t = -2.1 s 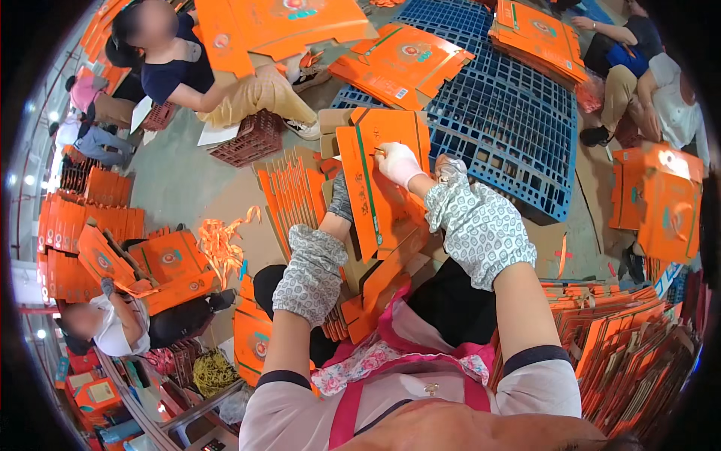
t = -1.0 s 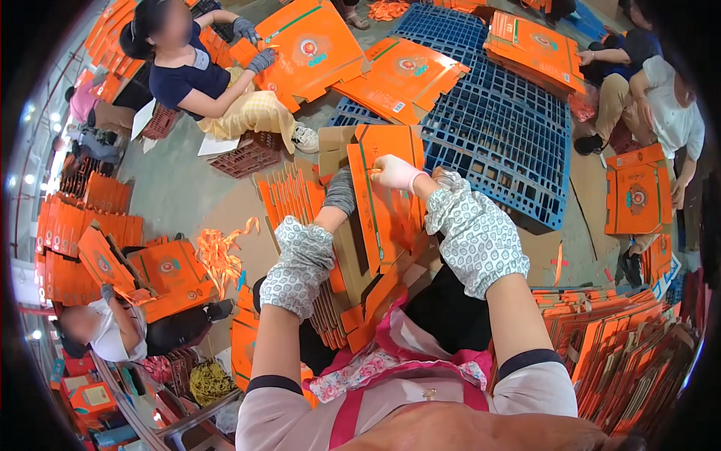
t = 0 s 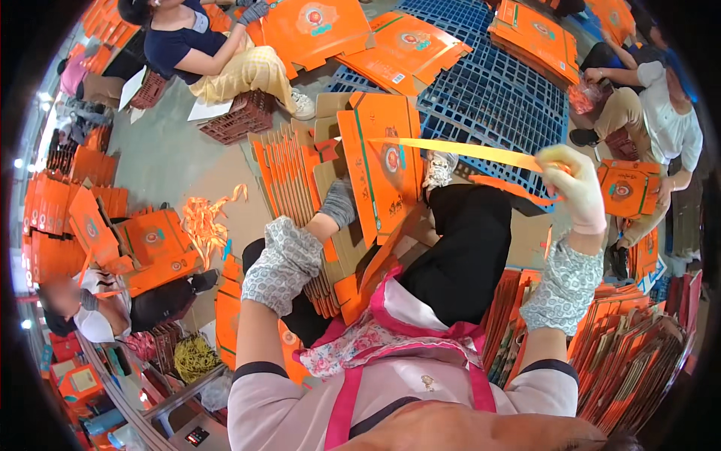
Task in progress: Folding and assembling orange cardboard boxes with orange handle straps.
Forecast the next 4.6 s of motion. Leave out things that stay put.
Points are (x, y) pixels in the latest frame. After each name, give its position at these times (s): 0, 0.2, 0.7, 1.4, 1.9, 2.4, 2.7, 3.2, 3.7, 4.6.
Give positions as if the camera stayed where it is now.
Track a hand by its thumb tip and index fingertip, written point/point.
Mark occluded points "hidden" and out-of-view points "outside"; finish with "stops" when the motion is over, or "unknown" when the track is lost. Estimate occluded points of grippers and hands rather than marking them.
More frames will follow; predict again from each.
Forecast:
orange cardboard box: (381, 171) (390, 168) (396, 169) (392, 168) (389, 167) (387, 170) (384, 170) (385, 170) (381, 167) (386, 163)
orange handle strap: (462, 149) (460, 143) (405, 154) (421, 152) (445, 148) (417, 156) (384, 157) (389, 159) (386, 163) (388, 166)
orange handle strap: (513, 189) (560, 208) (418, 199) (472, 200) (531, 231) (474, 193) (480, 221) stops
left hand: (366, 185)/(372, 179) (377, 188)/(382, 186) (377, 187)/(384, 184) (376, 190)/(381, 186) (366, 187)/(374, 186) (363, 186)/(371, 186) (368, 186)/(373, 186) (364, 187)/(370, 188) (364, 192)/(369, 190) (376, 193)/(381, 192)
right hand: (549, 171)/(539, 161) (605, 178)/(598, 172) (400, 127)/(408, 137) (459, 178)/(450, 173) (546, 204)/(530, 169) (488, 131)/(468, 119) (399, 188)/(399, 185) (388, 195)/(390, 194) (385, 195)/(390, 196) (389, 199)/(393, 195)

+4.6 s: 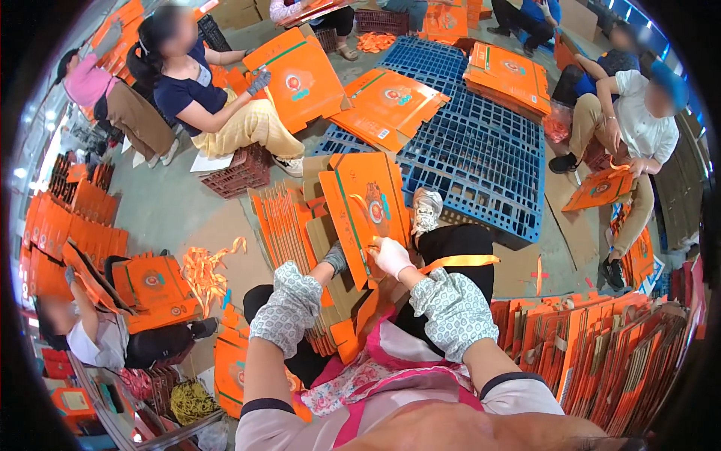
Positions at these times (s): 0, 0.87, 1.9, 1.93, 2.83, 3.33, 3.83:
orange cardboard box: (366, 218) (356, 222) (328, 172) (327, 177) (333, 201) (345, 202) (376, 220)
orange handle strap: (456, 262) (464, 259) (433, 259) (433, 261) (427, 259) (419, 243) (412, 223)
left hand: (359, 246)/(364, 245) (331, 205)/(331, 204) (317, 198)/(327, 183) (318, 204)/(329, 190) (324, 191)/(318, 180) (324, 210)/(321, 205) (357, 225)/(353, 218)
right hand: (371, 250)/(374, 246) (412, 223)/(410, 222) (460, 196)/(454, 191) (459, 196)/(452, 189) (455, 195)/(444, 189) (435, 180)/(424, 171) (403, 165)/(393, 157)

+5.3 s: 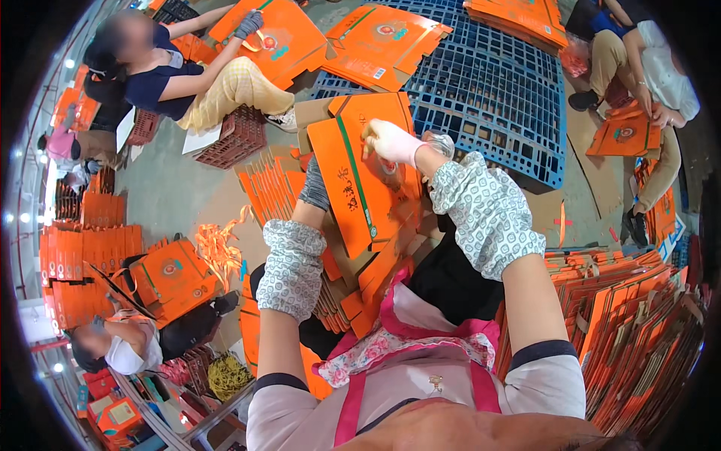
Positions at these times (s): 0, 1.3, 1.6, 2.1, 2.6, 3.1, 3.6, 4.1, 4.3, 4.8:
orange handle strap: (389, 178) (399, 184) (392, 179) (392, 150) (382, 150) (391, 143) (447, 162) (420, 151) (381, 177) (369, 166)
left hand: (333, 144)/(347, 145) (336, 143)/(347, 143) (333, 147)/(345, 147) (338, 142)/(347, 144) (335, 146)/(346, 145) (339, 155)/(348, 150) (371, 216)/(370, 204) (355, 204)/(362, 201) stops
right hand: (368, 140)/(365, 145) (370, 143)/(374, 143) (365, 149)/(370, 145) (382, 144)/(397, 148) (383, 140)/(386, 141) (392, 132)/(394, 132) (536, 173)/(526, 173) (516, 123)/(497, 118) (433, 127)/(415, 127) (386, 206)/(384, 204)

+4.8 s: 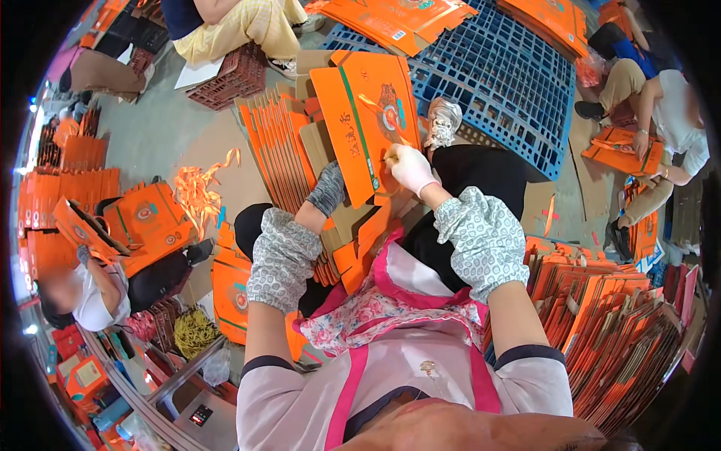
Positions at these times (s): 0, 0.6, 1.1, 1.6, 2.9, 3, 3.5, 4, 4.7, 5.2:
orange cardboard box: (368, 132) (366, 133) (368, 128) (368, 127) (375, 119) (380, 120) (329, 142) (137, 295) (255, 302) (255, 302)
orange handle strap: (381, 118) (378, 119) (378, 120) (378, 120) (390, 114) (396, 115) (324, 139) (139, 292) hidden hidden
stack of flat orange boxes: (279, 161) (279, 161) (279, 161) (279, 161) (279, 161) (279, 161) (279, 161) (279, 161) (279, 161) (325, 171)
orange cardboard box: hidden hidden hidden hidden hidden hidden hidden (350, 172) (350, 172) (346, 155)
left hand: (356, 156)/(363, 157) (360, 169)/(364, 166) (356, 148)/(364, 149) (365, 155)/(370, 156) (361, 140)/(371, 142) (358, 131)/(367, 131) (273, 189)/(276, 173) (151, 367)/(144, 362) (214, 288)/(198, 284) (302, 163)/(287, 144)
right hand: (392, 161)/(389, 159) (381, 159)/(382, 158) (386, 156)/(389, 156) (381, 156)/(382, 155) (397, 146)/(393, 151) (399, 147)/(396, 154) (420, 122)/(414, 115) (414, 118)/(404, 118) (414, 179)/(419, 156) (373, 213)/(376, 210)

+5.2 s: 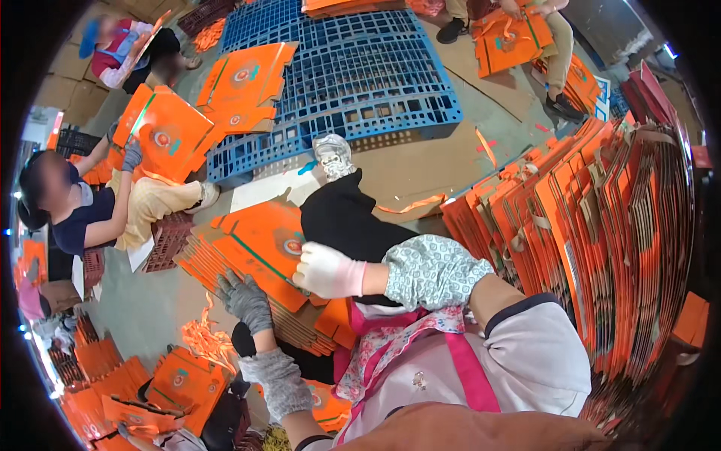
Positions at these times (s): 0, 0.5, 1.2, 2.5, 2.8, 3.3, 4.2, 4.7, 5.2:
stack of flat orange boxes: (254, 282) (256, 276) (230, 266) (245, 265) stops
orange handle strap: (411, 205) (411, 205) (411, 205) (411, 205) (411, 205) (411, 205) (411, 205) (413, 220) (433, 211)
left hand: (247, 278)/(226, 273) (248, 266)/(227, 259) (239, 266)/(226, 257) (243, 265)/(229, 258) (242, 266)/(229, 259) (243, 268)/(230, 260) (239, 279)/(227, 272) (235, 286)/(223, 283) (233, 293)/(219, 291)
right hand: (310, 284)/(312, 279) (297, 297)/(274, 263) (286, 309)/(266, 298) (271, 443)/(251, 440) (262, 436)/(243, 436) outside (401, 204)/(409, 202) (444, 196)/(444, 203) (463, 184)/(466, 190)

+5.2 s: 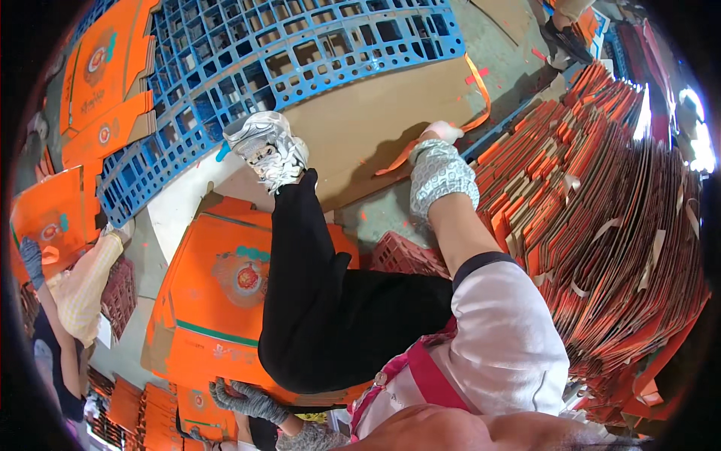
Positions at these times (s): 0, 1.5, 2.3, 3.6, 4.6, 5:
orange cardboard box: (231, 291) (231, 291) (231, 291) (231, 291) (259, 292) (243, 345)
orange handle strap: (406, 156) (421, 147) (383, 55) (297, 427) (339, 431) (340, 450)
orange handle strap: (484, 99) (483, 103) (426, 72) outside outside outside
left hand: (230, 381)/(215, 385) (230, 381)/(213, 385) (227, 372)/(210, 374) (281, 384)/(282, 365) (198, 301)/(199, 296) (212, 359)/(203, 349)
right hand: (447, 127)/(450, 133) (441, 142)/(445, 141) (360, 58)/(362, 58) (249, 401)/(253, 395) (214, 379)/(219, 371) (211, 400)/(211, 392)

